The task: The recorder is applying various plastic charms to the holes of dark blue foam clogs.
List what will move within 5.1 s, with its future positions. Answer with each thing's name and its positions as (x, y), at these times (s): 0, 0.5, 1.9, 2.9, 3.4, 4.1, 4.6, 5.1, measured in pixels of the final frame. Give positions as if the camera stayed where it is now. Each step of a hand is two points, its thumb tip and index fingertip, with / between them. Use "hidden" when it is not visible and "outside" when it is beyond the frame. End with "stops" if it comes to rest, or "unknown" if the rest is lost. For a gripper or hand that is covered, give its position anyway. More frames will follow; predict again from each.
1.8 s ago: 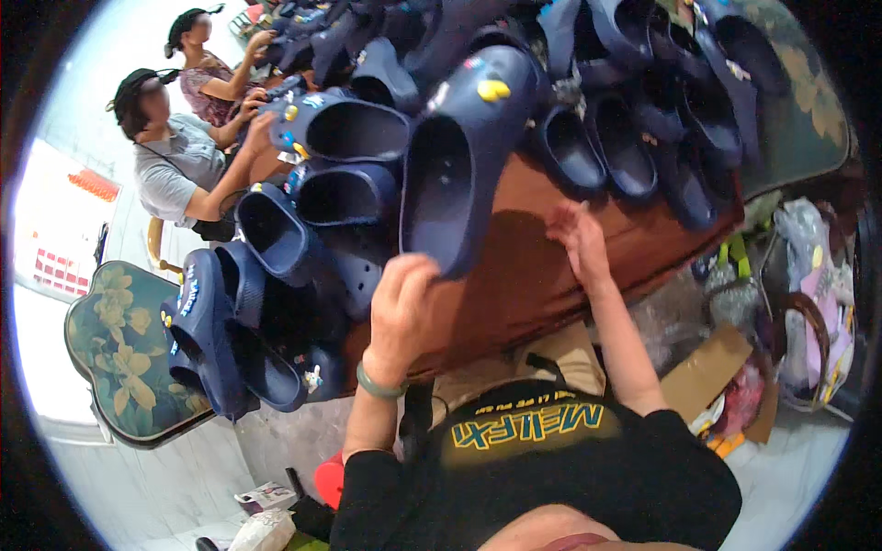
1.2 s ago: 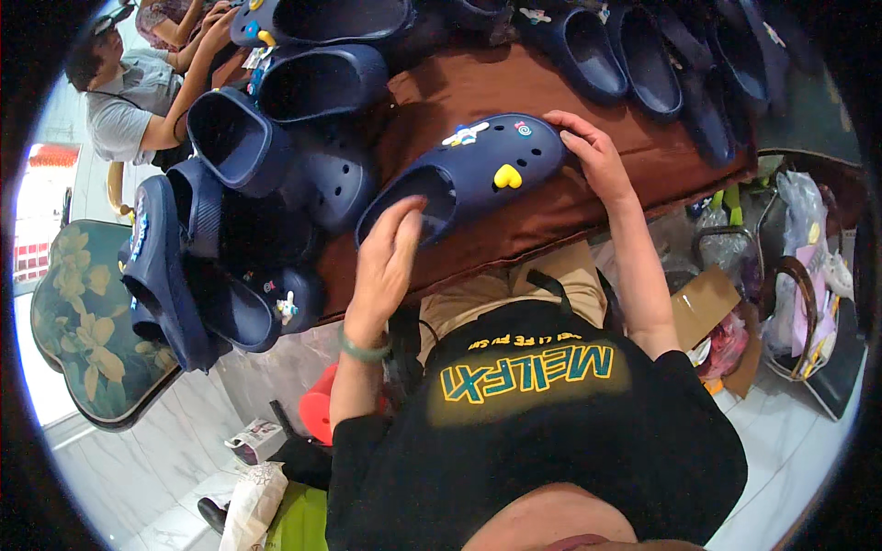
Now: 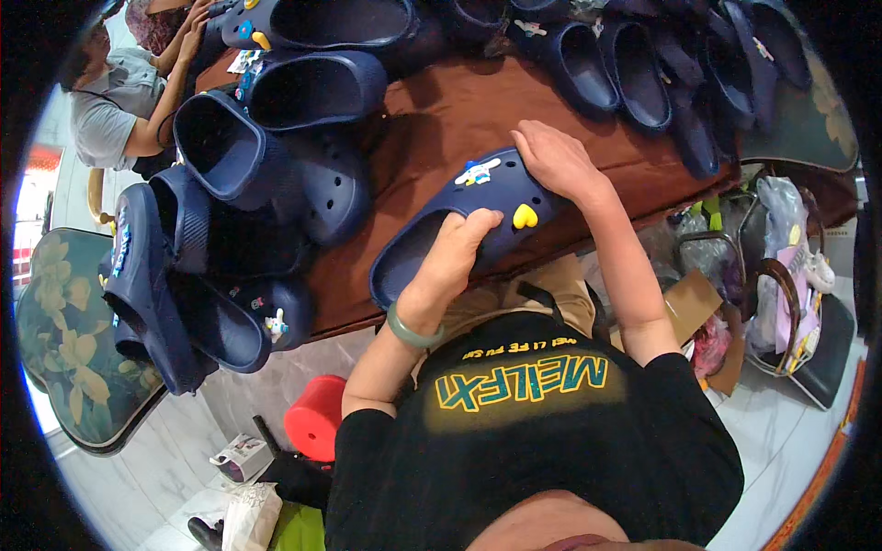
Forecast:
white cartoon dog charm: (478, 171) (480, 174) (499, 133) (499, 133) (499, 133) (502, 137) (509, 132) (508, 129)
yellow heart charm: (525, 216) (530, 219) (534, 228) (529, 221) (573, 114) (611, 144) (600, 140) (581, 132)
right hand: (519, 134)/(523, 138) (494, 195)/(473, 159) (519, 182)/(515, 163) (524, 217)/(522, 205) (571, 123)/(567, 110) (509, 144)/(496, 122) (573, 158)/(594, 111) (517, 147)/(512, 97)

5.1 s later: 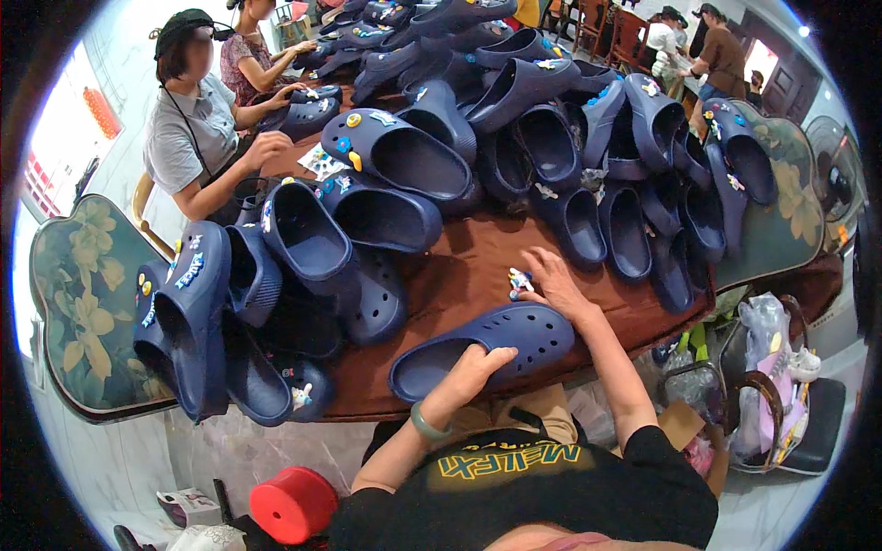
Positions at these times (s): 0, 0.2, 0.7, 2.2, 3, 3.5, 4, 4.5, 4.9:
white cartoon dog charm: (520, 281) (512, 276) hidden (525, 294) (485, 325) (490, 319) (492, 311) stops
yellow heart charm: (573, 285) (567, 282) (549, 275) (549, 275) (549, 275) (559, 280) (566, 284) (526, 352) (526, 343)
left hand: (510, 348)/(519, 331) (511, 350)/(520, 332) (511, 353)/(516, 333) (514, 366)/(522, 333) (513, 366)/(521, 349) (510, 355)/(519, 344) (501, 337)/(511, 329) (501, 339)/(511, 333) (515, 346)/(522, 334)
right hand: (523, 296)/(524, 254) (513, 288)/(505, 264) (508, 300)/(492, 285) (540, 294)/(534, 284) (514, 334)/(511, 326) (552, 284)/(551, 278) (561, 286)/(565, 279) (530, 354)/(533, 343) (526, 347)/(533, 331)

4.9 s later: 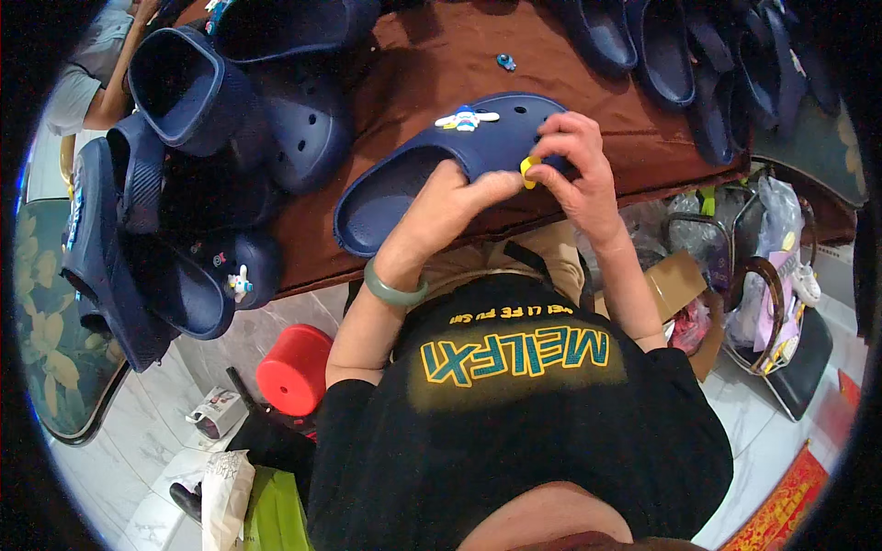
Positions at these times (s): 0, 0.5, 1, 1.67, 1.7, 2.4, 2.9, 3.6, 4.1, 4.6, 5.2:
dark blue foam clog: (459, 168) (460, 170) (463, 167) (457, 165) (458, 162) (458, 166) (459, 163) (457, 164) (450, 166) (474, 130) (607, 12)
white cartoon dog charm: (466, 118) (466, 121) (465, 116) (465, 122) (466, 119) (464, 123) (465, 114) (468, 118) (467, 120) (454, 89) outside
yellow heart charm: (529, 171) (529, 171) (527, 160) (528, 172) (527, 171) (526, 174) (529, 166) (531, 169) (527, 171) (533, 128) outside
small round blue-pink charm: (506, 62) (506, 62) (506, 62) (498, 70) (501, 67) hidden hidden (552, 123) (556, 100) (562, 70) outside
left hand: (511, 174)/(521, 153) (512, 181)/(513, 168) (514, 178)/(514, 163) (514, 183)/(506, 152) (514, 183)/(505, 152) (511, 182)/(507, 155) (513, 178)/(507, 153) (513, 182)/(508, 150) (512, 185)/(507, 154) (515, 143)/(508, 107) (531, 160)/(537, 125)
right hand: (527, 172)/(537, 150) (539, 207)/(534, 173) (525, 214)/(527, 173) (505, 79)/(486, 62) (507, 79)/(490, 60) (570, 97)/(579, 91) (602, 121)/(604, 108) (559, 132)/(557, 120) (559, 135)/(548, 125) (553, 188)/(588, 135) (617, 102)/(647, 56)

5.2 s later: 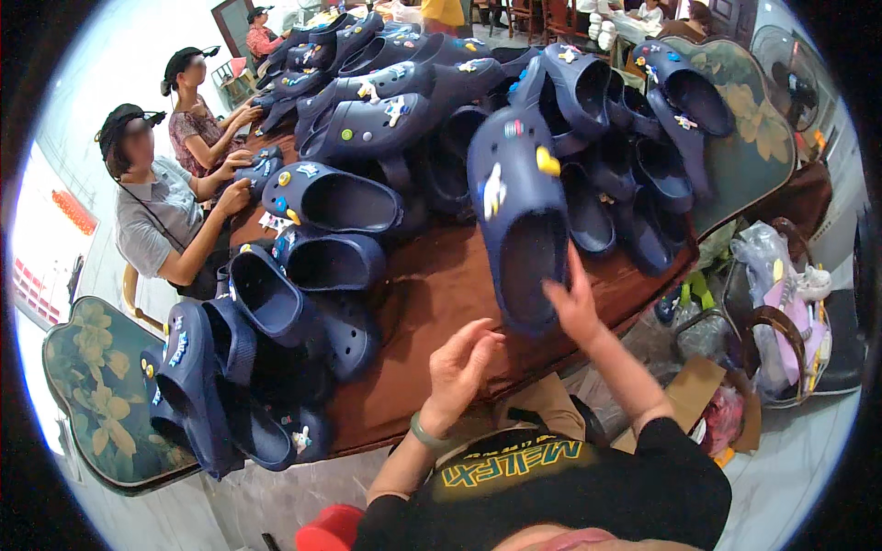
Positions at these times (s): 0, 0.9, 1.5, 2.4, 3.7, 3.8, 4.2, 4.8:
dark blue foam clog: (521, 218) (511, 91) (511, 91) (511, 91) (511, 91) (511, 91) hidden hidden
white cartoon dog charm: (493, 190) (496, 60) (496, 60) (496, 60) hidden hidden hidden hidden
yellow heart charm: (547, 161) (528, 52) (528, 52) hidden hidden hidden hidden hidden
small round blue-pink charm: (514, 129) (506, 38) (506, 38) hidden hidden hidden hidden hidden
dark blue foam clog: (576, 87) (577, 74) (583, 105) (456, 326) (453, 331) (452, 330) (462, 329) (459, 330)
white cartoon dog charm: (566, 54) (566, 54) (584, 89) (431, 300) stops
pink charm: hidden hidden (584, 50) (450, 257) (452, 259) (447, 262) (457, 256) (449, 253)
smartphone: hidden hidden hidden hidden hidden hidden (638, 331) (620, 354)
left hand: (491, 344)/(491, 320) (486, 350)/(482, 338) (485, 349)/(480, 334) (434, 358)/(420, 333) (442, 360)/(425, 333) (442, 358)/(428, 331) (432, 361)/(421, 337) (427, 356)/(419, 336)
right hand: (545, 280)/(559, 233) (547, 94)/(568, 70) (567, 177)/(576, 180) (655, 313)/(660, 307) (642, 290)/(651, 284) (641, 307)/(648, 300) (608, 331)/(634, 316) (595, 371)/(627, 357)

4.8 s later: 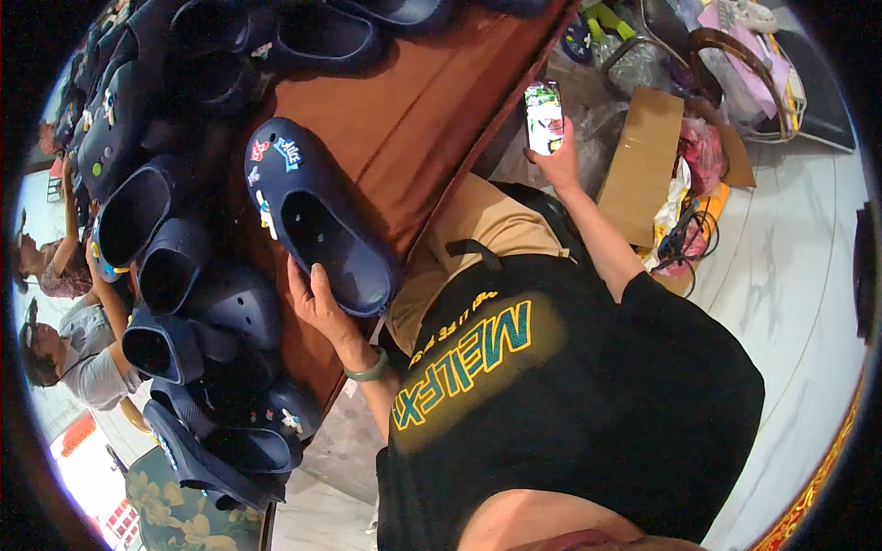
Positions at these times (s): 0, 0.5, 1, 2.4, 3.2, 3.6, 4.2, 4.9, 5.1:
dark blue foam clog: (320, 216) (317, 218) (326, 216) (316, 258) (326, 260) (323, 263) (324, 265) (321, 268) (321, 273)
white cartoon dog charm: (265, 215) (264, 217) (277, 212) (288, 225) (298, 227) (296, 228) (297, 226) stops
pink charm: (259, 149) (258, 153) (268, 149) (326, 163) (344, 164) hidden hidden hidden hidden
small grey bear charm: (254, 175) (256, 176) (239, 193) (245, 238) (255, 248) (250, 257) (275, 221) hidden hidden
left hand: (315, 264)/(298, 247) (311, 266)/(294, 248) (331, 262)/(303, 246) (339, 234)/(347, 230) (346, 245)/(348, 227) (341, 248)/(343, 230) (341, 246)/(345, 234) (323, 254)/(331, 249) (324, 256)/(331, 258)
right hand: (526, 148)/(556, 117) (530, 149)/(560, 116) (527, 64)/(517, 60) (320, 154)/(313, 156) (346, 177)/(321, 162) (318, 140)/(320, 135) (317, 188)/(300, 178) (298, 194)/(288, 192) (303, 234)/(289, 229)

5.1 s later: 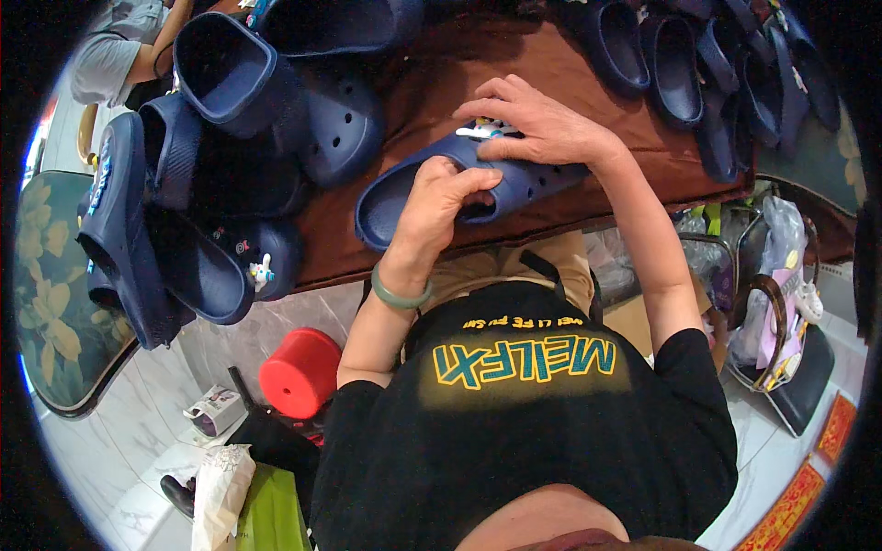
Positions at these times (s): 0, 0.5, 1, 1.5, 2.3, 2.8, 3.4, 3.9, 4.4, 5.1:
white cartoon dog charm: (481, 129) (460, 108) (533, 79) (546, 76) (490, 137) (494, 149) (493, 130) (495, 148) (491, 139) (497, 139)
left hand: (497, 171)/(495, 178) (492, 164)/(473, 177) (498, 165)/(496, 183) (503, 182)/(510, 185) (499, 181)/(507, 189) (505, 183)/(507, 195) (505, 181)/(508, 179) (503, 188)/(507, 184) (503, 180)/(504, 179) (494, 173)/(501, 192)
right hand: (483, 134)/(468, 117) (458, 102)/(477, 102) (539, 55)/(527, 43) (541, 87)/(540, 70) (526, 142)/(504, 129) (533, 154)/(503, 148) (514, 135)/(505, 128) (527, 161)/(503, 148) (518, 148)/(496, 132) (553, 59)/(556, 44)

